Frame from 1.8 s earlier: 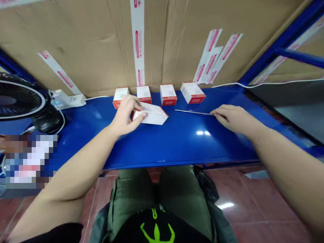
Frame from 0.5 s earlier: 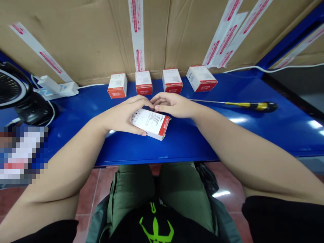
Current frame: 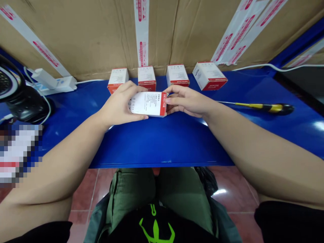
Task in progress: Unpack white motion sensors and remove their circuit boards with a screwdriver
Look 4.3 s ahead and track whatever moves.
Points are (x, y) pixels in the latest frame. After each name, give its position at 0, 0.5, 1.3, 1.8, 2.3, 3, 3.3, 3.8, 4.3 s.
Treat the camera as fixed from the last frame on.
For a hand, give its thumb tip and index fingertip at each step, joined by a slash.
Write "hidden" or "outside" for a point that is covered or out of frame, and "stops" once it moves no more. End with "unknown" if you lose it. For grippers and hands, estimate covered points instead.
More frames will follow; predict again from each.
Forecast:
red and white detector box: (147, 104) (146, 102) (145, 95) (143, 95) (150, 104) (141, 94) (142, 95) (135, 113) (135, 114)
clear plastic bag: hidden hidden hidden hidden hidden (175, 88) (176, 92) (187, 77) (167, 87)
white motion sensor body with circuit board: hidden hidden hidden hidden hidden (168, 91) (170, 94) (181, 83) (161, 88)
left hand: (148, 120)/(148, 93) (148, 119)/(146, 92) (150, 114)/(143, 87) (149, 115)/(142, 88) (153, 120)/(150, 97) (148, 112)/(138, 88) (147, 112)/(141, 87) (141, 118)/(140, 99) (148, 91)/(139, 89)
right hand: (159, 104)/(161, 98) (172, 104)/(165, 92) (162, 99)/(158, 101) (166, 93)/(156, 89) (164, 99)/(166, 101) (169, 83)/(179, 81) (164, 97)/(171, 88) (181, 75)/(185, 68) (163, 89)/(164, 73)

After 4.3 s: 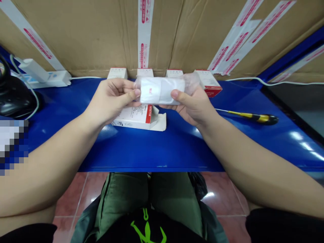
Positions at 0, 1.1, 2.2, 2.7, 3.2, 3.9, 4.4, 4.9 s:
red and white detector box: (134, 115) (134, 115) (136, 114) (137, 113) (139, 115) (139, 109) (139, 109) (136, 111)
clear plastic bag: (168, 90) (134, 82) (174, 105) (164, 128) (166, 108) (164, 107) (162, 108) (154, 115)
white motion sensor body with circuit board: (162, 91) (176, 105) (176, 115) (176, 115) (176, 115) (176, 115) (176, 115) (173, 113)
left hand: (148, 92)/(139, 90) (115, 72)/(116, 71) (146, 126)/(148, 102) (143, 127)/(151, 108) (145, 127)/(153, 107) (149, 126)/(153, 101) (149, 128)/(154, 102) (142, 129)/(157, 96)
right hand: (164, 91)/(165, 76) (169, 106)/(180, 99) (174, 100)/(170, 104) (164, 123)/(159, 126) (168, 107)/(165, 102) (165, 106)/(160, 103) (166, 106)/(161, 110) (157, 125)/(143, 114)

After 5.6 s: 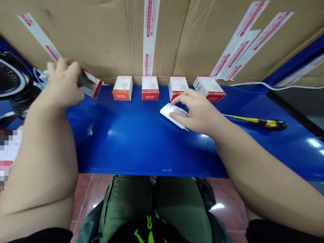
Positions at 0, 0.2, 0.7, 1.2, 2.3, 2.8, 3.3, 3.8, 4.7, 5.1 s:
red and white detector box: (87, 83) (94, 97) (94, 93) (96, 91) (96, 88) (93, 88) stops
yellow and black screwdriver: (239, 118) (239, 118) (239, 118) (239, 118) (239, 118) (239, 118) (233, 117) (228, 116) (193, 116) (193, 121)
white motion sensor body with circuit board: (174, 115) (175, 115) (174, 114) (173, 116) (170, 117) (159, 116) (148, 115) (144, 109) (137, 114) (139, 119)
left hand: (92, 91)/(92, 74) (94, 100)/(99, 91) (97, 100)/(97, 96) (101, 99)/(99, 92) (105, 95)/(101, 90) (127, 93)/(124, 83) (147, 119)/(155, 100) (141, 118)/(146, 97) (142, 124)/(130, 119) (137, 126)/(148, 116)
right hand: (169, 113)/(169, 108) (169, 116)/(170, 110) (170, 120)/(170, 109) (175, 127)/(169, 110) (173, 128)/(167, 111) (162, 126)/(161, 108) (187, 111)/(190, 108) (217, 117)/(219, 121) (183, 118)/(184, 124) (185, 123)/(189, 128)

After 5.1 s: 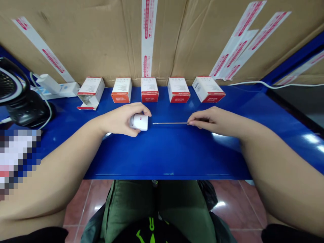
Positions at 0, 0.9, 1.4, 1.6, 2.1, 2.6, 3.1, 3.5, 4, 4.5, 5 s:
white motion sensor body with circuit board: (139, 122) (142, 125) stops
left hand: (137, 130)/(148, 118) (142, 133)/(155, 126) (143, 133)/(156, 126) (143, 133)/(156, 126) (147, 134)/(160, 127) (148, 133)/(160, 125) (148, 133)/(160, 125) stops
right hand: (185, 125)/(190, 130) (183, 125)/(188, 130) (183, 125)/(189, 130) (183, 126)/(188, 131) (186, 127)/(193, 132) (186, 124)/(194, 127) (186, 124)/(194, 129) (187, 122)/(189, 127) (186, 127)/(198, 131) (187, 122)/(187, 128) (186, 125)/(196, 129)

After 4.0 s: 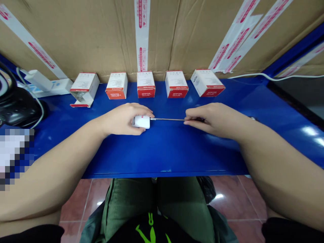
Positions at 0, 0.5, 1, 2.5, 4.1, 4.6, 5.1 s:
yellow and black screwdriver: (196, 120) (196, 116) (197, 118) (207, 110) (212, 112) (263, 95) (260, 50)
white motion sensor body with circuit board: (141, 122) (141, 122) (141, 122) (136, 119) (152, 132) (162, 130) (167, 127)
white sensor front cover: hidden hidden hidden hidden (125, 115) (118, 116) (118, 116)
left hand: (143, 129)/(155, 120) (142, 129)/(155, 121) (142, 129)/(154, 121) (137, 129)/(141, 115) (134, 125)/(136, 111) (156, 140)/(162, 123) (163, 137)/(164, 120)
right hand: (184, 123)/(196, 126) (184, 118)/(185, 124) (183, 121)/(194, 125) (195, 112)/(202, 115) (229, 116)/(230, 110) (288, 85)/(306, 84) unknown

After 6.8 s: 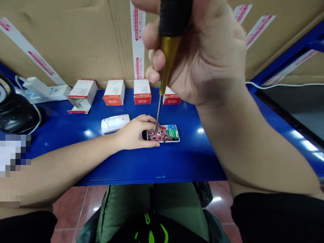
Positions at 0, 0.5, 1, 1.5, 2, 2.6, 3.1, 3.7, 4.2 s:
yellow and black screwdriver: (164, 84) (165, 86) (168, 86) (166, 84) (164, 81) (169, 82) (170, 84) (173, 83) (189, 71)
left hand: (160, 145)/(160, 134) (160, 145)/(157, 135) (160, 145)/(157, 134) (160, 145)/(158, 134) (160, 145)/(159, 133) (162, 145)/(155, 134) (161, 144)/(154, 134) (160, 139)/(157, 134) (153, 124)/(153, 126)
right hand: outside/(136, 20) outside/(157, 9) outside/(171, 5) (135, 18)/(162, 31) unknown

